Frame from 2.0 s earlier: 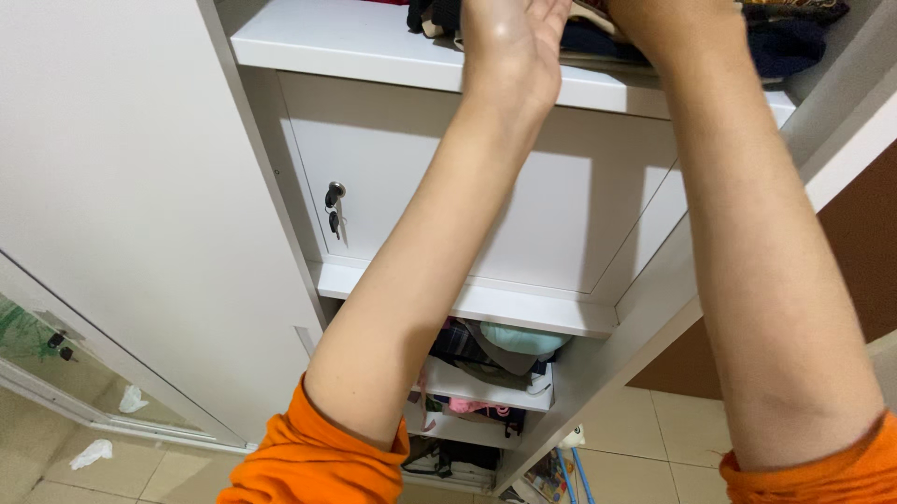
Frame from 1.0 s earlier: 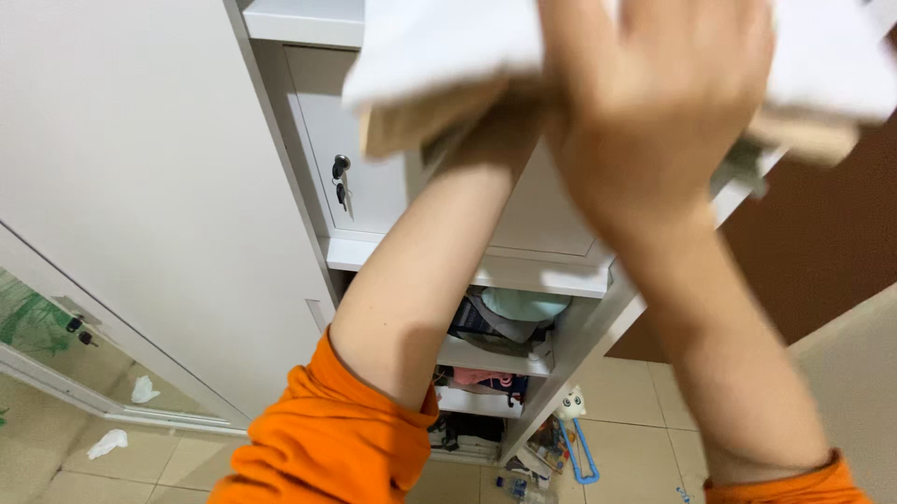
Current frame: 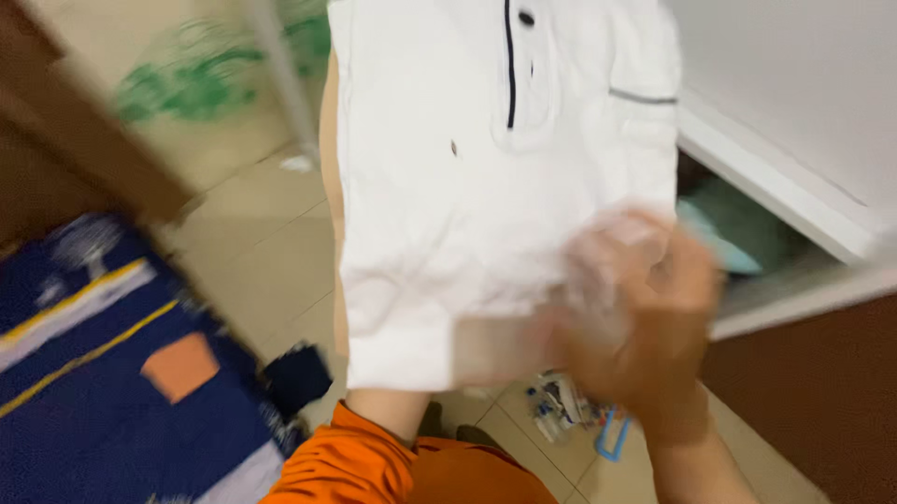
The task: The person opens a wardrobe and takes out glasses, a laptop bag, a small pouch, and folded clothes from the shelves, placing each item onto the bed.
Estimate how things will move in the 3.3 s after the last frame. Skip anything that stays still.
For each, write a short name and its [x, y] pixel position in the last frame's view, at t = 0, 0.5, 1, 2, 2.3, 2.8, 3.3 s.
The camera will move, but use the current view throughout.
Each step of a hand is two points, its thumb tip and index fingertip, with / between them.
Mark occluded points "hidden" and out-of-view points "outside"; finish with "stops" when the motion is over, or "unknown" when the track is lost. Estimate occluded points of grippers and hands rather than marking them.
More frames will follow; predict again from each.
folded shirt stack with white top: [505, 175] [204, 311] [149, 474] outside outside outside outside
left hand: [501, 157]/[528, 134] [86, 327]/[124, 290] outside outside outside outside [77, 284]/[96, 268]
right hand: [525, 323]/[600, 224] [293, 311]/[295, 277] [135, 456]/[135, 434] outside outside outside [123, 257]/[134, 224]

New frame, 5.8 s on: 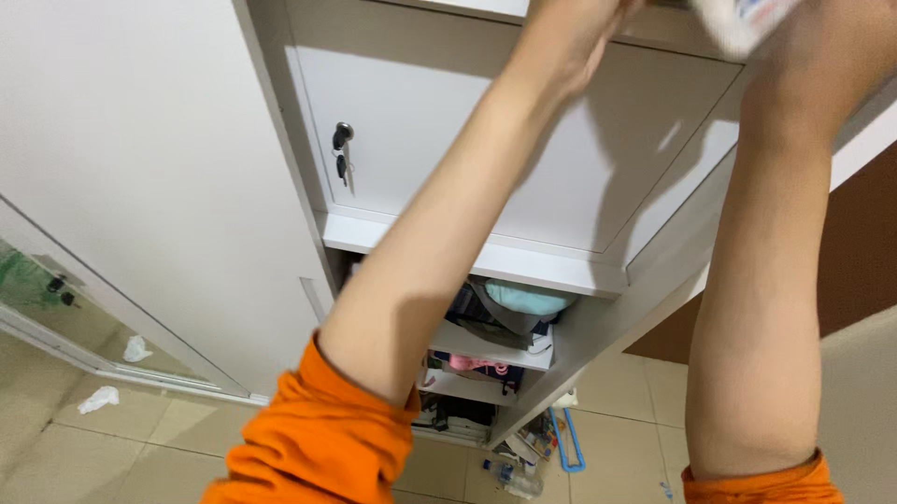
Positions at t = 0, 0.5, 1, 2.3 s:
white FRANCE print pouch: hidden [644, 207] outside outside

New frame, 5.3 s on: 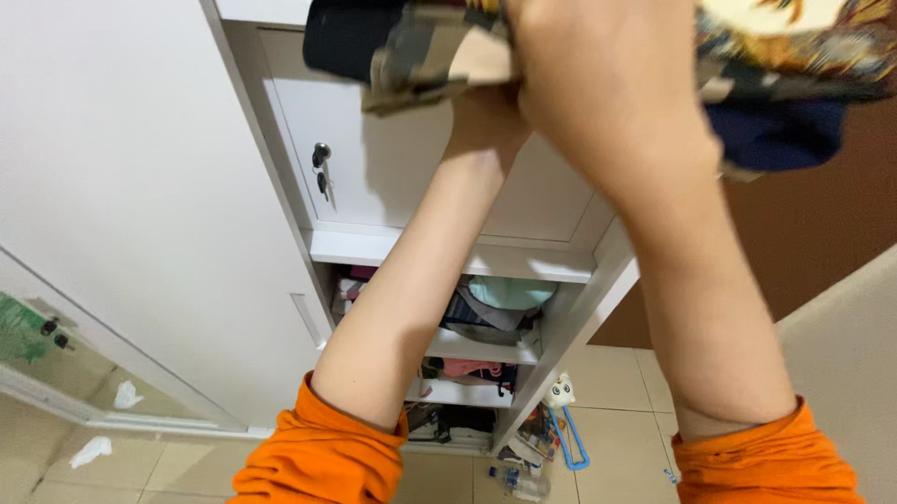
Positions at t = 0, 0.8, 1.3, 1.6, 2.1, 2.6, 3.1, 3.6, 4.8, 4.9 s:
folded clothes stack with batik top: [617, 49] [480, 129] [451, 261] [424, 329] [333, 455] outside outside outside outside outside
left hand: [483, 38]/[520, 17] [458, 182]/[452, 142] [381, 267]/[381, 222] [334, 391]/[348, 345] outside/[282, 499] outside outside outside outside outside

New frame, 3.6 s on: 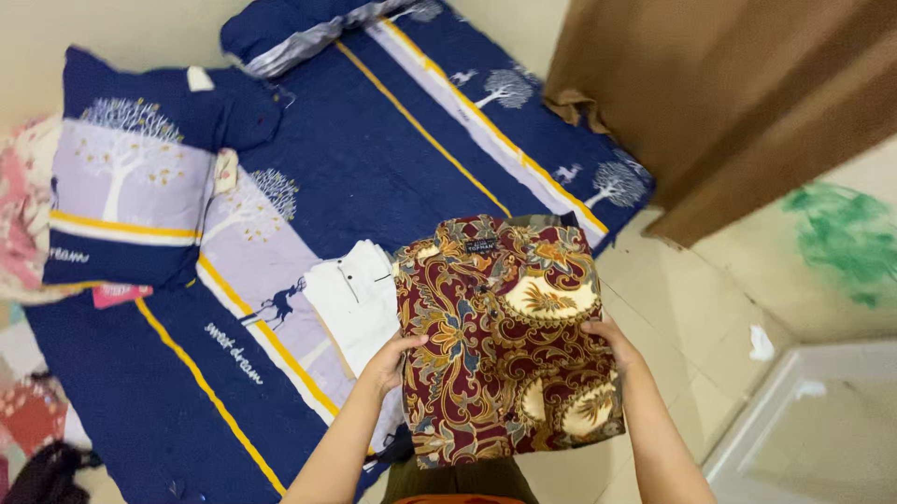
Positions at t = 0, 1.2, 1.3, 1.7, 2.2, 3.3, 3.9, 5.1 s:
folded clothes stack with batik top: [507, 339] [455, 267] stops
left hand: [427, 342]/[432, 323] [510, 224]/[517, 213] [534, 224]/[544, 212] outside outside unknown
right hand: [583, 332]/[589, 305] [576, 242]/[573, 224] [604, 253]/[602, 232] outside outside unknown

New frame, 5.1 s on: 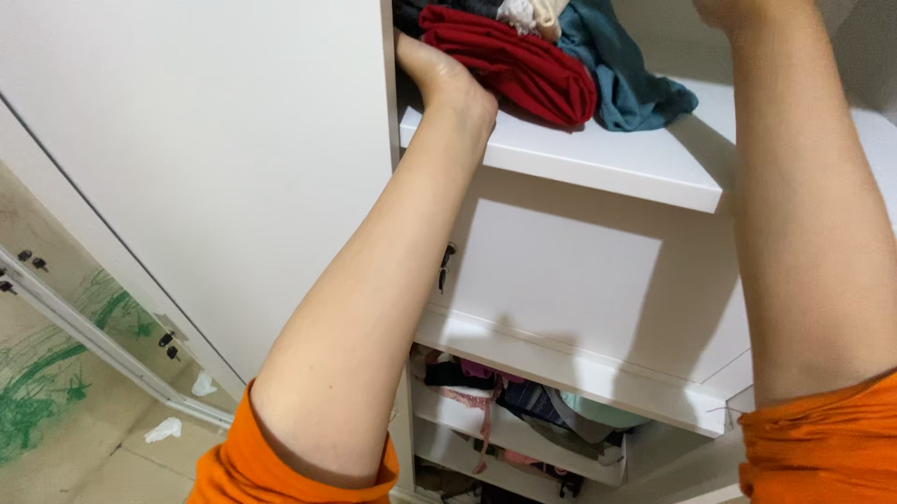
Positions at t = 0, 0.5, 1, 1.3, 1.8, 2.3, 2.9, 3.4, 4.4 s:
red, teal and gray clothes bundle: [540, 49] [524, 54] [572, 69] [565, 69] [611, 106] [590, 429] outside outside outside
left hand: [373, 18]/[384, 43] [382, 17]/[394, 35] outside outside [480, 13]/[546, 12] [430, 205]/[478, 171] outside outside outside
right hand: [609, 47]/outside [572, 41]/outside [553, 22]/outside [533, 14]/[557, 4] [579, 46]/[611, 40] [538, 264]/[590, 177] outside outside outside

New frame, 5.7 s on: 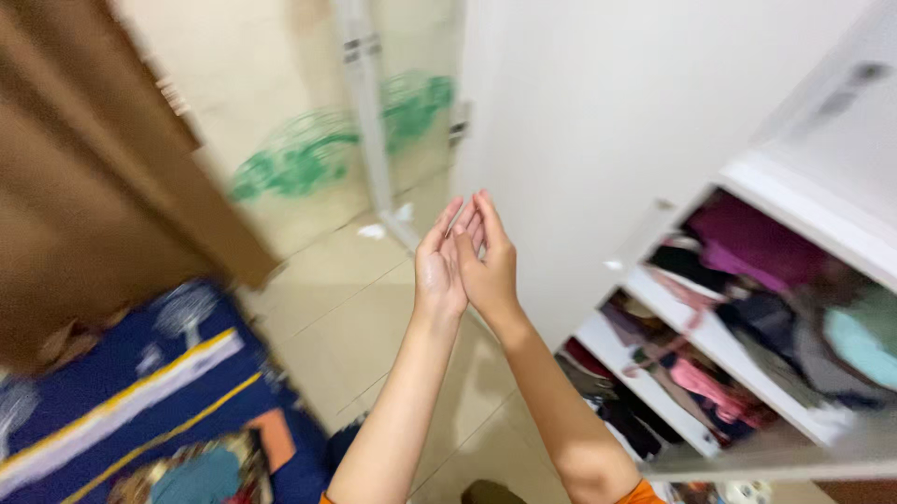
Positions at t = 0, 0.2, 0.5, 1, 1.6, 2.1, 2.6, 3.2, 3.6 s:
small folded black cloth: hidden hidden hidden outside outside outside [476, 260] outside outside
left hand: [444, 216]/[463, 195] [651, 134]/[681, 110] outside outside outside outside [445, 264]/[441, 247] outside outside
right hand: [462, 231]/[481, 194] [669, 162]/[721, 110] outside outside outside outside [491, 274]/[495, 235] outside/[206, 470] outside

